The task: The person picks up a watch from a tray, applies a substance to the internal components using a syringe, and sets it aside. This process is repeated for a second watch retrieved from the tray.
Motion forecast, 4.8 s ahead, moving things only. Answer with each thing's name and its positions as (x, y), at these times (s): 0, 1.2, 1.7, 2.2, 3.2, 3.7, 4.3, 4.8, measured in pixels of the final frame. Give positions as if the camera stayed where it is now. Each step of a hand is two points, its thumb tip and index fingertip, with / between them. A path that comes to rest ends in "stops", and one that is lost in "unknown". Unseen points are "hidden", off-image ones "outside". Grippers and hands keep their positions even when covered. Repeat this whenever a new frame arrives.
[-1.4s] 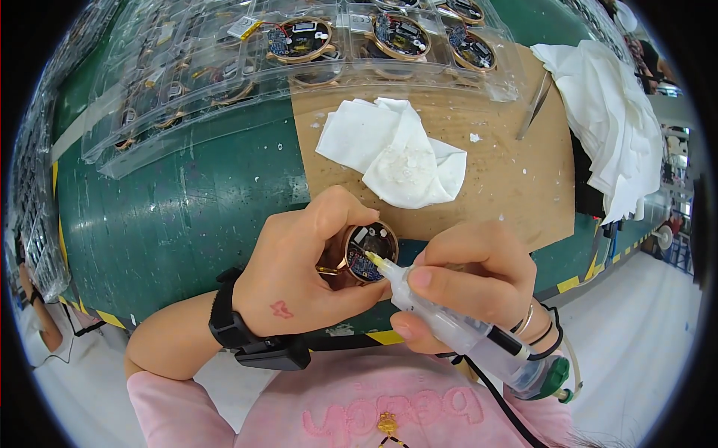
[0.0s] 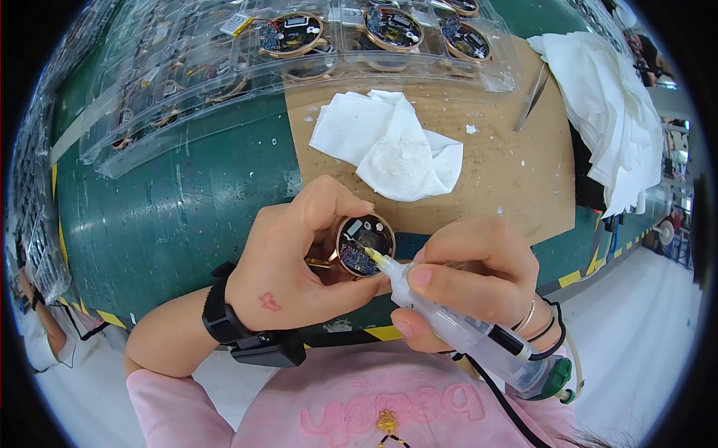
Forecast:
glue syringe with yellow tip: (466, 330) (492, 311) (498, 309) (500, 309) (501, 311) (517, 292) (512, 262) (512, 266)
rose-gold open watch case: (365, 245) (361, 264) (364, 261) (365, 263) (364, 260) (368, 252) (371, 263) (371, 266)
left hand: (375, 284)/(363, 214) (367, 314)/(379, 223) (362, 318)/(380, 226) (365, 303)/(387, 229) (366, 302)/(385, 225) (366, 293)/(388, 220) (364, 288)/(396, 234) (366, 289)/(396, 240)
right hand: (400, 297)/(415, 284) (424, 315)/(458, 269) (431, 327)/(469, 257) (427, 327)/(466, 254) (435, 328)/(468, 255) (447, 327)/(476, 240) (442, 303)/(457, 217) (443, 308)/(455, 223)

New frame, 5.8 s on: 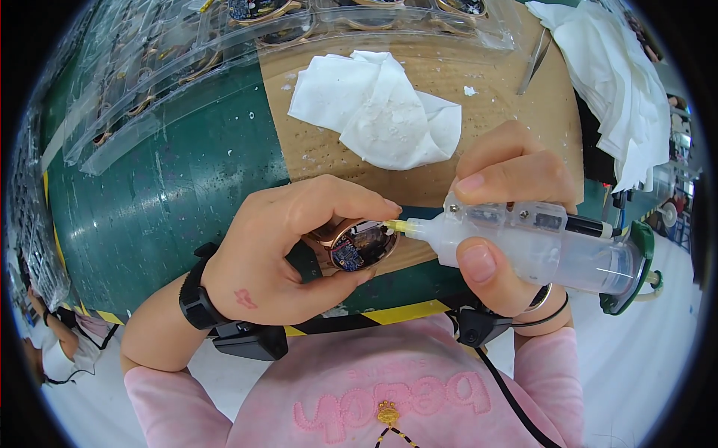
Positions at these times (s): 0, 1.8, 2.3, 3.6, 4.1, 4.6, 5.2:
glue syringe with yellow tip: (527, 250) (511, 274) (521, 278) (492, 183) (489, 175) (498, 150) (513, 145)
rose-gold open watch case: (363, 242) (359, 236) (358, 230) outside stops
rose-gold open watch case: hidden hidden hidden outside outside outside (285, 14)
left hand: (355, 271)/(387, 209) (363, 269)/(377, 198) (363, 263)/(374, 193) outside outside outside (282, 12)/outside
right hand: (447, 291)/(467, 195) (429, 289)/(469, 208) (430, 303)/(471, 210) (420, 158)/(444, 128) (414, 157)/(434, 125) (430, 136)/(445, 109) (442, 124)/(453, 100)

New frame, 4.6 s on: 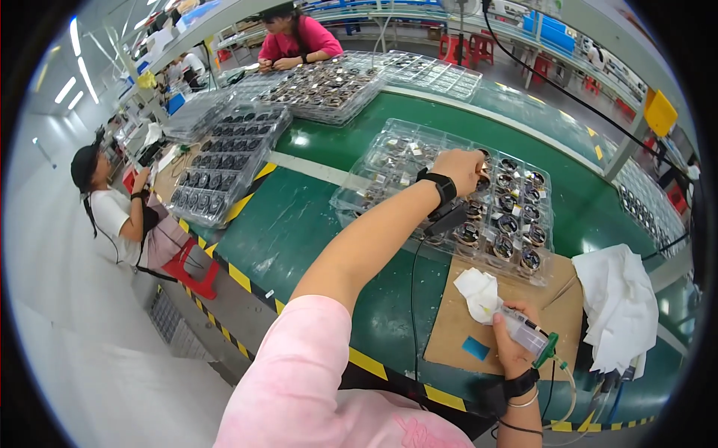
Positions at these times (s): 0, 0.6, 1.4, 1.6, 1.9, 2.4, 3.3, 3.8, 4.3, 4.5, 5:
glue syringe with yellow tip: (523, 332) (531, 332) (537, 335) (537, 336) (538, 336) (536, 337) (533, 340) (532, 338) (535, 339) (530, 340) (506, 351)
rose-gold open watch case: (482, 180) (475, 245) (463, 306) (463, 306) (461, 307) (461, 305) (448, 312) (445, 316) (443, 332) (443, 334) (443, 342)
left hand: (475, 176)/(478, 170) (476, 246)/(478, 240) (456, 297)/(461, 294) (456, 300)/(466, 293) (455, 302)/(473, 294) (455, 299)/(468, 286) (447, 314)/(464, 296) (446, 329)/(466, 293) (443, 346)/(458, 306) (445, 349)/(461, 309) (446, 350)/(466, 318)

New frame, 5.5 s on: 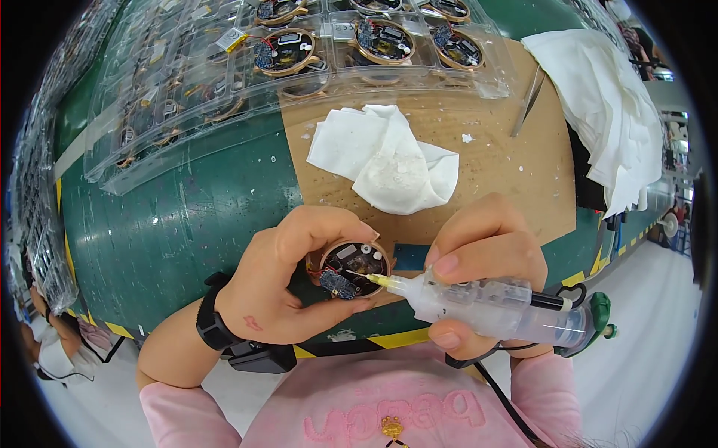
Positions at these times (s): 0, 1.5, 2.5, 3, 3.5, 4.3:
glue syringe with yellow tip: (499, 312) (445, 344) (505, 231) (513, 217) (510, 219) (509, 223)
rose-gold open watch case: (355, 269) (359, 259) (217, 203) (193, 209) stops
silver open watch case: hidden hidden hidden (46, 137) (64, 119) (48, 136)
left hand: (371, 305)/(370, 235) (363, 297)/(358, 227) (233, 220)/(202, 171) (54, 150)/(58, 147) (57, 125)/(67, 116) (40, 153)/(43, 127)
right hand: (421, 331)/(436, 272) (385, 318)/(401, 313) (440, 211)/(459, 176) (449, 196)/(470, 168) (460, 204)/(483, 175) (455, 203)/(474, 173)

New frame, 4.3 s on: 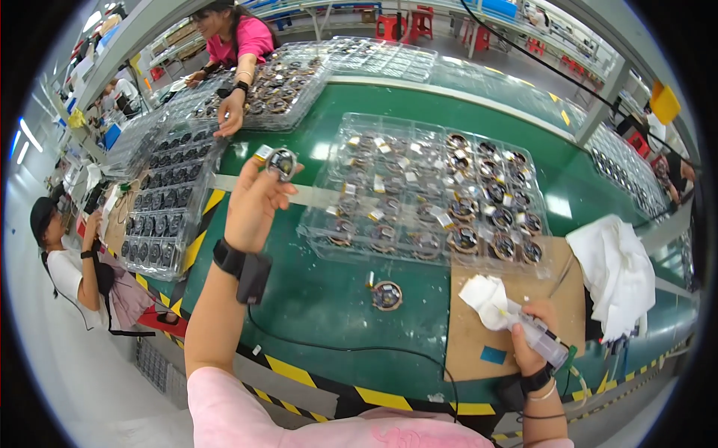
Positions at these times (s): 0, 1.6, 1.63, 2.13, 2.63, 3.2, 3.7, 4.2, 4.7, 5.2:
glue syringe with yellow tip: (540, 338) (556, 336) (556, 338) (515, 371) (508, 378) (504, 384) (504, 383) (505, 381) (508, 380) (518, 375)
silver open watch case: (280, 165) (470, 342) stops
left hand: (271, 169)/(274, 152) (456, 365)/(469, 323) (454, 367)/(468, 324) (456, 379)/(464, 339) (455, 380)/(463, 339) (453, 378)/(461, 338) (455, 377)/(460, 336) (448, 385)/(457, 339) (455, 381)/(463, 337) (453, 383)/(465, 340)
right hand: (514, 327)/(526, 313) (530, 330)/(540, 310) (531, 333)/(540, 311) (482, 383)/(500, 353) (479, 372)/(490, 361) (470, 384)/(487, 366) (469, 385)/(487, 366) (470, 386)/(489, 366) (472, 387)/(493, 366) (481, 392)/(501, 363)

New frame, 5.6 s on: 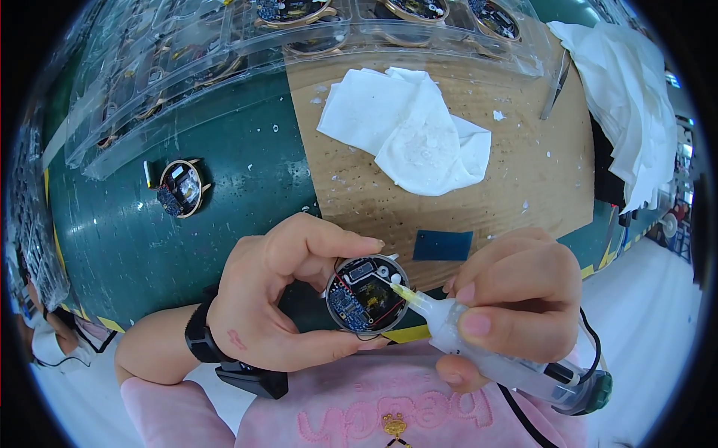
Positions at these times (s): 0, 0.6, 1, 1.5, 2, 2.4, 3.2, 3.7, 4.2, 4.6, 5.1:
glue syringe with yellow tip: (507, 353) (513, 349) (514, 349) (514, 351) (517, 353) (519, 355) (541, 303) (533, 303) stops
left hand: (361, 339)/(370, 238) (363, 339)/(377, 241) (361, 335)/(383, 250) stops

